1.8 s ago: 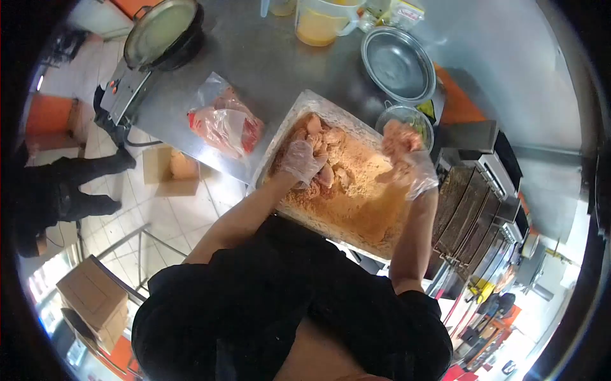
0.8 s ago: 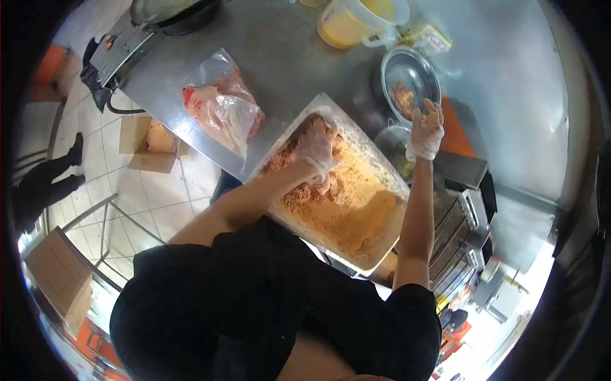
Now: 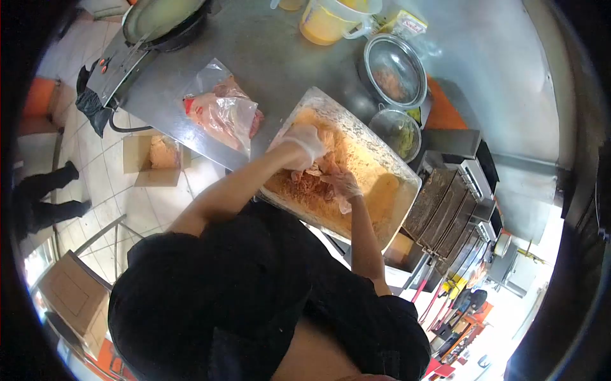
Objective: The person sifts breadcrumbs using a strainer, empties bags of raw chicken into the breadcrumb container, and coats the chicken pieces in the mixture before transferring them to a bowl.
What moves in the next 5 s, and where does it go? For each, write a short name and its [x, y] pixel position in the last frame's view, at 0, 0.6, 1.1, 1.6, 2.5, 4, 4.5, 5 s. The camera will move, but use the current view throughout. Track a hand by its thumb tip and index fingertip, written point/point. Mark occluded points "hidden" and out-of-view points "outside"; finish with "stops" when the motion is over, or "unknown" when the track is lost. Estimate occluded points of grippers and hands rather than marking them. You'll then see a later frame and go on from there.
handful of breaded chicken pieces: [327, 162] [324, 139] [334, 178] [401, 122] [384, 73] [384, 73] [384, 73] hidden
handful of breaded chicken pieces: hidden hidden hidden hidden hidden [319, 177] [418, 115] [406, 84]
left hand: [318, 147]/[312, 148] [302, 146]/[300, 142] [309, 136]/[300, 139] [309, 165]/[301, 149] [300, 167]/[308, 146] [289, 179]/[289, 172] [285, 189]/[290, 174] [293, 172]/[297, 164]
right hand: [322, 179]/[326, 166] [308, 155]/[321, 134] [344, 177]/[341, 164] [407, 128]/[402, 112] [396, 91]/[412, 82] [314, 187]/[318, 172] [413, 110]/[416, 102] [402, 84]/[407, 76]

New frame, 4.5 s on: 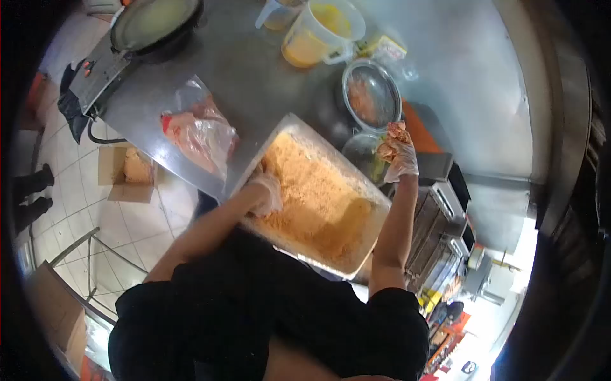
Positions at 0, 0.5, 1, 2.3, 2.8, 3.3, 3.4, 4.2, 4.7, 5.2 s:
handful of breaded chicken pieces: [392, 142] [381, 108] [377, 113] hidden hidden hidden hidden hidden hidden hidden
handful of breaded chicken pieces: hidden hidden hidden [300, 195] [292, 179] [348, 182] [364, 164] [381, 98] [388, 108] hidden
small handful of breaded chicken: hidden hidden hidden hidden hidden hidden hidden [302, 166] [388, 77] [386, 88]
left hand: [260, 214]/[264, 199] [267, 196]/[271, 188] [260, 207]/[260, 203] [297, 176]/[283, 174] [290, 170]/[276, 165] [262, 180]/[264, 171] [262, 183]/[264, 173] [308, 174]/[298, 168] [384, 90]/[376, 76] [387, 92]/[390, 79]
right hand: [387, 137]/[390, 129] [377, 109]/[383, 101] [384, 157]/[384, 143] [313, 194]/[318, 183] [282, 191]/[292, 177] [361, 179]/[354, 173] [377, 159]/[370, 153] [377, 99]/[384, 95] [414, 123]/[421, 116] [352, 226]/[358, 216]

